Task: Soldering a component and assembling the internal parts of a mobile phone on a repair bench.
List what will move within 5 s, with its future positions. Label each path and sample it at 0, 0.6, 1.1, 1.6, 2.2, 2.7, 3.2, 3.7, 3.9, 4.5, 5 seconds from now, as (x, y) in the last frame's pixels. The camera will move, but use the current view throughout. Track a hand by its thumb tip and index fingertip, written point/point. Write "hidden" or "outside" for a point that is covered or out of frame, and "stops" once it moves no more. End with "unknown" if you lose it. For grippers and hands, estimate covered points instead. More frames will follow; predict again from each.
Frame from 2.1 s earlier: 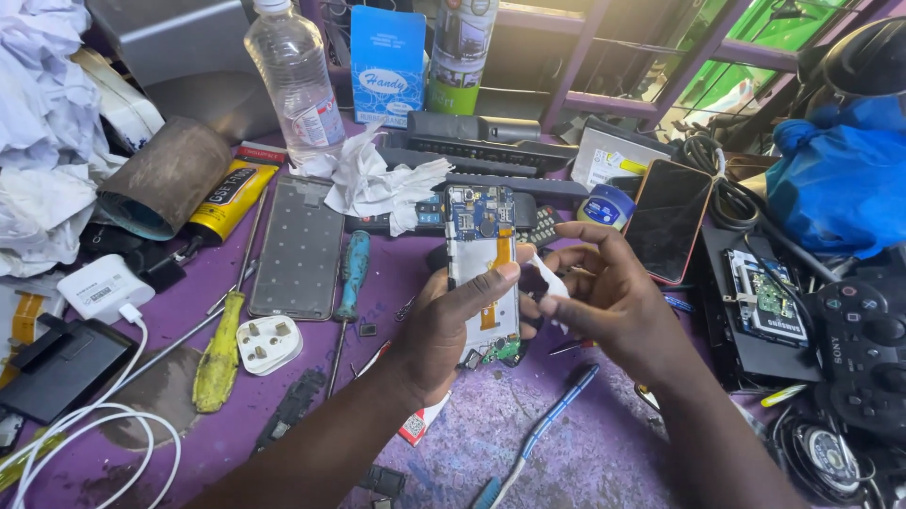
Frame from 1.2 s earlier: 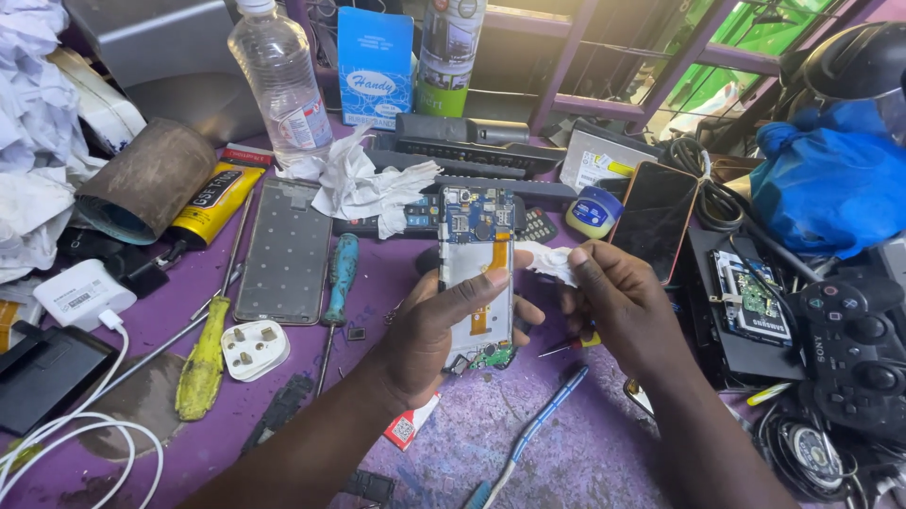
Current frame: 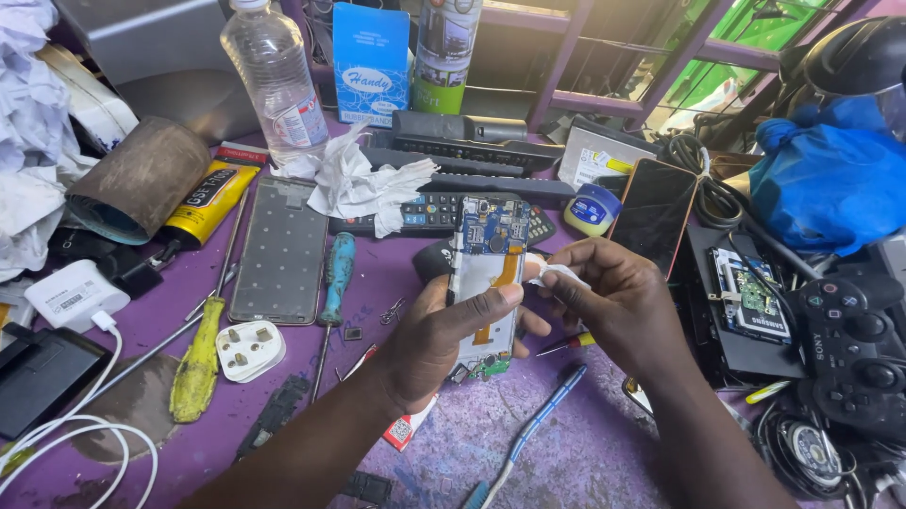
disassembled smartphone: (488, 286) (482, 281) (466, 269) (486, 288) (480, 283) (446, 261) (434, 247) stops
small piece of white tissue: (555, 276) (554, 276) (544, 287) (544, 266) (543, 256) (520, 287) (534, 297) (519, 315) (527, 301) (515, 327) (522, 317)
left hand: (513, 290)/(548, 267) (513, 291)/(550, 263) (494, 268)/(520, 233) (505, 279)/(544, 262) (500, 265)/(534, 252) (451, 228)/(499, 233) (464, 303)/(475, 211) (478, 304)/(450, 193) (483, 309)/(450, 196) (495, 317)/(444, 185) (504, 318)/(444, 187)
right hand: (546, 276)/(550, 277) (571, 279)/(570, 272) (548, 293)/(540, 279) (545, 284)/(541, 261) (561, 269)/(561, 267) (547, 291)/(549, 289) (551, 293)/(557, 285) (540, 313)/(534, 307) (549, 296)/(543, 291) (529, 333)/(515, 326) (535, 324)/(522, 315)

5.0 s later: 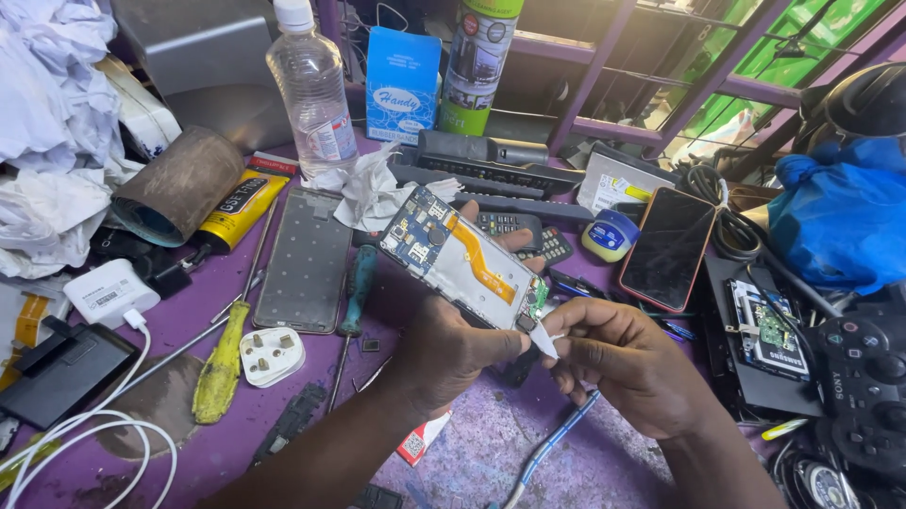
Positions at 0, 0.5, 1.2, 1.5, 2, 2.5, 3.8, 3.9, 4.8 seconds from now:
disassembled smartphone: (462, 262) (466, 261) (470, 267) (475, 268) (479, 271) (484, 275) (490, 283) stops
small piece of white tissue: (542, 339) (550, 341) (531, 344) (533, 352) (538, 336) (539, 358) (537, 371) stops
left hand: (527, 340)/(473, 208) (529, 333)/(470, 213) (527, 330)/(476, 219) (530, 334)/(482, 222) (540, 351)/(491, 224) (550, 350)/(499, 228) (538, 367)/(512, 235) stops
right hand: (555, 346)/(543, 337) (566, 337)/(559, 335) (542, 338)/(544, 335) (540, 337)/(538, 332) (535, 340)/(548, 338) (540, 349)/(529, 326) (553, 357)/(535, 348) stops

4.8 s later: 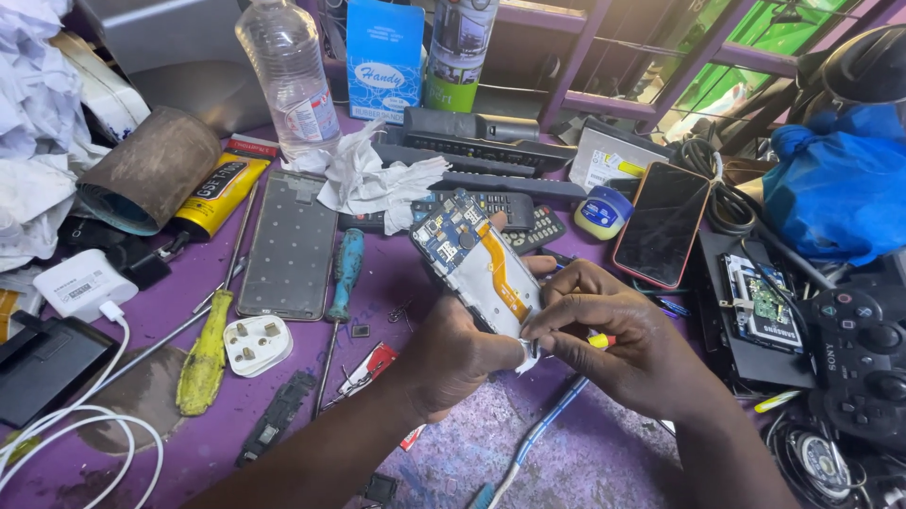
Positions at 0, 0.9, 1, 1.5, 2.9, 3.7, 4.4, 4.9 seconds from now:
disassembled smartphone: (477, 271) (480, 273) (479, 274) (481, 267) (472, 257) (400, 192) (394, 185) (435, 220)
small piece of white tissue: (528, 361) (523, 365) (524, 365) (526, 361) (518, 339) (467, 273) (462, 269) (487, 302)
red and white phone battery: (412, 437) (412, 437) (412, 437) (412, 437) (412, 437) (388, 409) (463, 336) (566, 298)
left hand: (527, 354)/(503, 218) (514, 357)/(509, 225) (521, 355)/(504, 223) (533, 352)/(536, 250) (518, 338)/(492, 211) (459, 268)/(414, 134) (479, 266)/(414, 131) (504, 298)/(459, 172)
right hand: (539, 346)/(522, 338) (530, 342)/(528, 349) (528, 345)/(526, 342) (528, 343)/(533, 335) (548, 323)/(553, 298) (403, 430)/(408, 373) (477, 357)/(472, 350) (565, 316)/(547, 303)

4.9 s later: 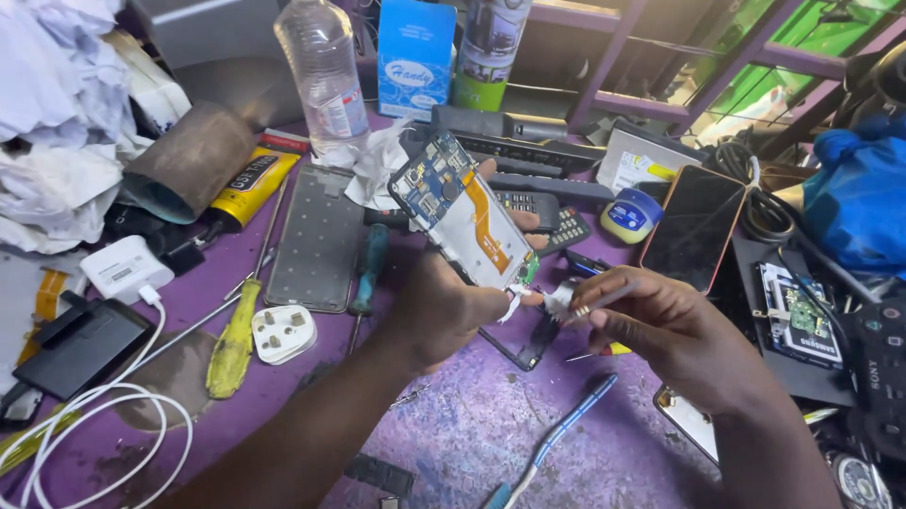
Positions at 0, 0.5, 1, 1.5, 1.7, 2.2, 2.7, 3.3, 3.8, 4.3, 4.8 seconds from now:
disassembled smartphone: (463, 219) (510, 262) (526, 283) (517, 277) (514, 274) (525, 277) (533, 285) (501, 261) (513, 276) (519, 278) (510, 264)
small piece of white tissue: (512, 303) (535, 360) (543, 380) (549, 369) (546, 367) (531, 372) (531, 375) (531, 350) (573, 353) (594, 355) (565, 352)
red and white phone battery: (595, 303) (562, 306) (549, 302) (533, 288) (533, 286) (539, 288) (547, 294) (518, 271) (533, 283) (547, 282) (538, 279)
left hand: (530, 300)/(489, 171) (539, 347)/(549, 232) (550, 378)/(569, 239) (552, 368)/(566, 235) (550, 369)/(562, 238) (542, 339)/(571, 262) (540, 346)/(589, 282) (543, 302)/(556, 262) (549, 323)/(551, 265) (570, 352)/(538, 266) (563, 338)/(511, 258)
right hand: (592, 321)/(573, 306) (599, 347)/(571, 284) (591, 358)/(569, 281) (568, 343)/(570, 286) (566, 341)/(566, 289) (556, 341)/(563, 317) (558, 351)/(582, 325) (540, 374)/(545, 295) (581, 357)/(561, 307) (571, 350)/(568, 316) (572, 383)/(557, 312)

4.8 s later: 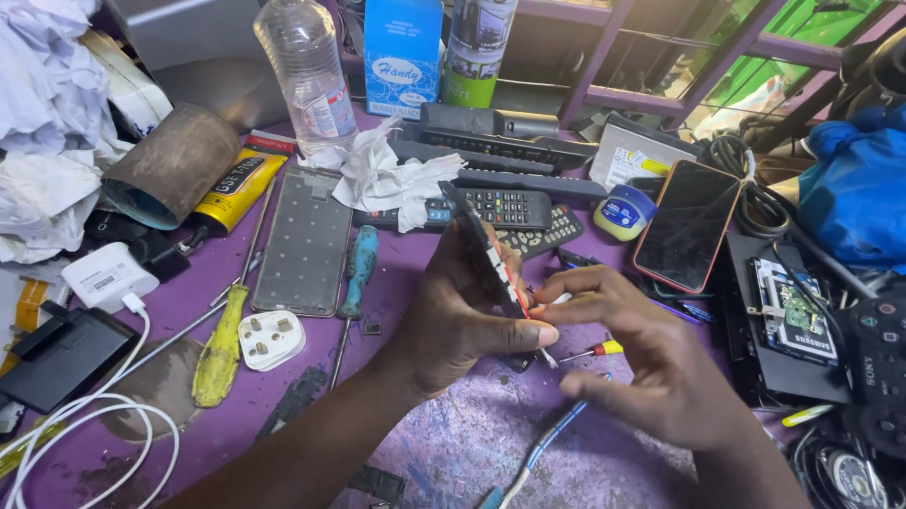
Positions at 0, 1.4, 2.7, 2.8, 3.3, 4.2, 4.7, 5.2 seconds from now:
disassembled smartphone: (493, 269) (528, 294) (510, 271) (512, 268) stops
small piece of white tissue: (549, 358) hidden hidden hidden hidden hidden hidden (519, 359)
left hand: (547, 344)/(494, 262) (580, 367)/(532, 274) (548, 347)/(494, 273) (546, 346)/(495, 272) (548, 344)/(496, 271) (546, 345)/(494, 271) (544, 343)/(497, 269) (546, 337)/(496, 262)
right hand: (556, 390)/(540, 318) (561, 346)/(567, 343) (539, 317)/(541, 314) stops

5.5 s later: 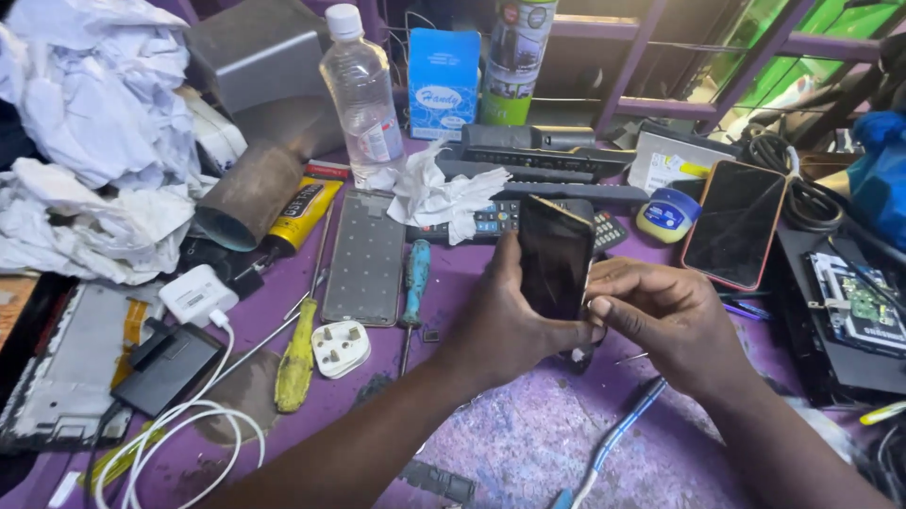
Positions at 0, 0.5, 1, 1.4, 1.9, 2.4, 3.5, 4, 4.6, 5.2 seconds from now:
disassembled smartphone: (555, 262) (558, 277) stops
small piece of white tissue: (578, 353) (586, 364) (584, 374) stops
left hand: (608, 335)/(556, 256) (616, 343)/(553, 274) stops
right hand: (595, 313)/(589, 309) (594, 320)/(592, 320) (592, 324)/(590, 322) (588, 321)/(588, 331) (588, 325)/(590, 336) stops

